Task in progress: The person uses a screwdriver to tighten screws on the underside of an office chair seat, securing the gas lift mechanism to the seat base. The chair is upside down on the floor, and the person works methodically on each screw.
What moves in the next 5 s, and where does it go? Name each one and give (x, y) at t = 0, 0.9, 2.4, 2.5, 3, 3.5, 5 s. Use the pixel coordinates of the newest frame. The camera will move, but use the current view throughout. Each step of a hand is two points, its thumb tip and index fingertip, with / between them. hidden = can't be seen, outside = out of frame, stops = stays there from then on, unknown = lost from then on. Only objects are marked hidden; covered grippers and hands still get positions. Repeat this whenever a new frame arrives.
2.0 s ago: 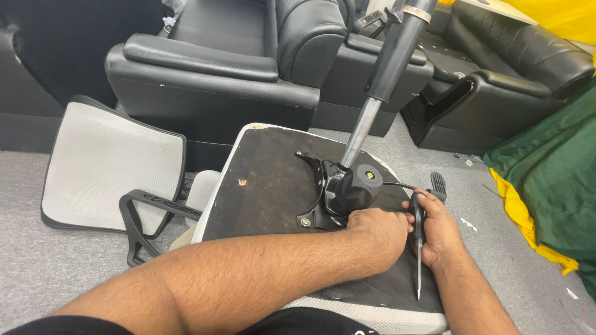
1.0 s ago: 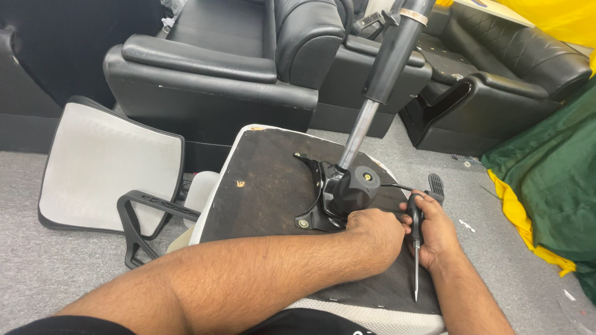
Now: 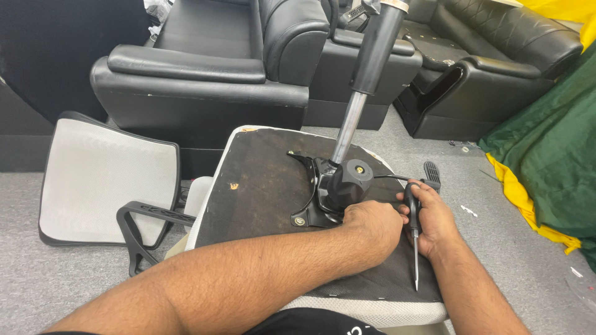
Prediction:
left hand: (364, 254)/(372, 238) (369, 252)/(377, 224) (371, 247)/(376, 229) (368, 250)/(372, 236) (365, 251)/(367, 237) (368, 251)/(382, 227) (367, 254)/(389, 223)

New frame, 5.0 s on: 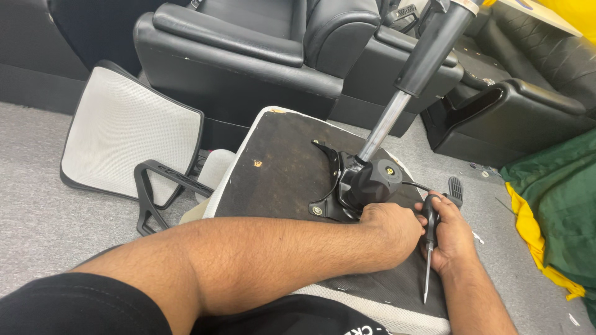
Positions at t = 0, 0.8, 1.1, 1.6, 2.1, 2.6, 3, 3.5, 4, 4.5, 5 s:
left hand: (376, 255)/(403, 229) (381, 252)/(398, 232) (383, 250)/(402, 226) (377, 251)/(382, 239) (386, 246)/(391, 227) (388, 245)/(389, 237) (393, 242)/(398, 229) (389, 245)/(395, 228) (390, 243)/(398, 226) (388, 239)/(392, 219) (385, 238)/(386, 232)

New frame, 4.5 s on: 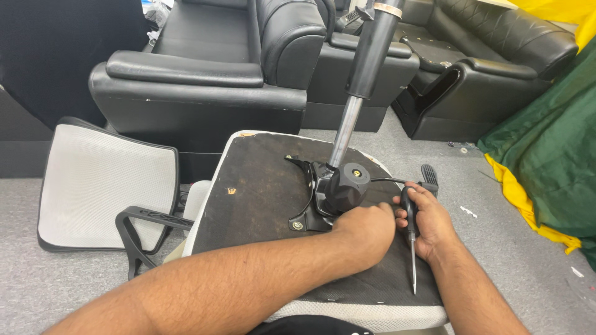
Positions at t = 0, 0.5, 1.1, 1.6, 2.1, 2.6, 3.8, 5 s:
black-handled screwdriver: (412, 235) (413, 236) (415, 234) (426, 205) (421, 188) (419, 179) (410, 177) (414, 182)
left hand: (376, 239)/(376, 218) (373, 238)/(374, 232) (375, 235)/(370, 227) (372, 240)/(369, 230) (372, 241)/(368, 233) (384, 232)/(372, 230) stops
right hand: (412, 190)/(405, 183) (412, 190)/(405, 184) (420, 189)/(411, 182) (471, 177)/(478, 165) (433, 163)/(458, 128) (432, 150)/(460, 112) (422, 132)/(430, 107) (409, 135)/(447, 122)

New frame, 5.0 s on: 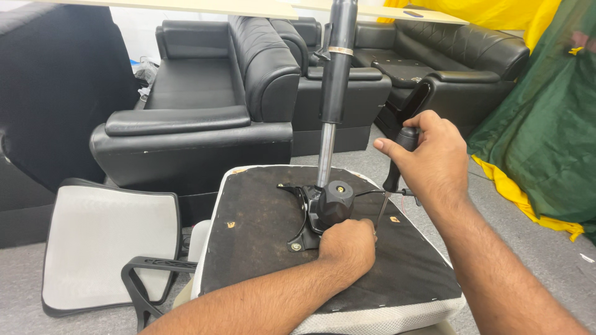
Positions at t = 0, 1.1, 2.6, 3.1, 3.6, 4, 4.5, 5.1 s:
black-handled screwdriver: (390, 188) (383, 197) (436, 232) (422, 251) (423, 246) (429, 224) (423, 173) (391, 184)
brass-colored screw: hidden hidden (392, 212) (380, 198) (382, 194) (388, 200) (397, 194) hidden
left hand: (375, 238)/(363, 239) (364, 243)/(363, 241) (383, 206)/(379, 214) (376, 199)/(377, 205) (376, 195)/(378, 198) (379, 190)/(400, 207) (395, 203)/(397, 205) (242, 159)/(245, 162)
right hand: (379, 146)/(410, 131) (376, 154)/(377, 127) (399, 182)/(389, 185) (382, 200)/(376, 199) (381, 201)/(381, 190) (381, 214)/(387, 187) (457, 140)/(457, 129) (425, 162)/(440, 153)

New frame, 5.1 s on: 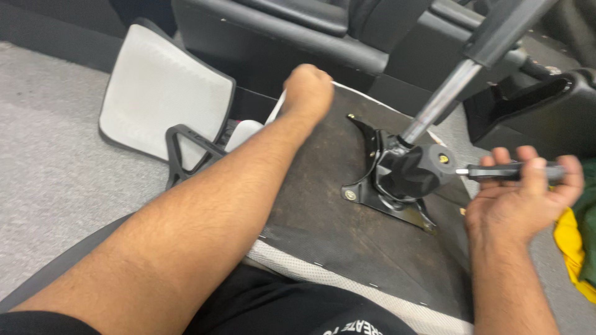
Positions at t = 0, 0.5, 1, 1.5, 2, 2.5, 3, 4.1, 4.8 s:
black-handled screwdriver: (475, 172) (443, 104) (391, 123) (391, 130) (385, 131) (389, 131) (388, 132) (392, 138) (388, 142)
left hand: (322, 72)/(321, 78) (344, 103)/(338, 116) (353, 108)/(345, 119) (368, 114)/(357, 127) (372, 125)/(357, 139) (372, 126)/(358, 138) (371, 127)/(358, 137) (370, 131)/(355, 142) (368, 132)/(355, 141)
right hand: (541, 165)/(564, 163) (483, 58)/(471, 57) (395, 77)/(406, 27) (412, 90)/(434, 39) (399, 108)/(437, 30) (406, 106)/(445, 35) (403, 105)/(441, 39) (434, 82)/(420, 61) (414, 101)/(410, 84)

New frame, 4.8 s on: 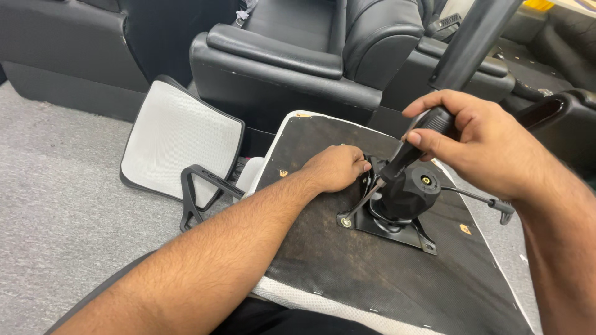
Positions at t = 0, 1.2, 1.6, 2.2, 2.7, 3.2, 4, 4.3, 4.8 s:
black-handled screwdriver: (387, 175) (395, 170) (399, 164) (398, 169) (404, 168) (392, 175) (409, 178) (411, 176) (415, 177)
left hand: (370, 163)/(358, 172) (374, 161)/(363, 167) (376, 159)/(365, 167) (369, 175)/(361, 184) (360, 193)/(354, 194) (358, 199)/(350, 201) (343, 222)/(337, 217) stops
right hand: (408, 136)/(404, 120) (413, 119)/(432, 87) (408, 112)/(426, 78) (412, 118)/(431, 86) (442, 134)/(425, 136) (424, 142)/(408, 145) (459, 160)/(436, 144) (454, 160)/(437, 139) (460, 163)/(442, 142)

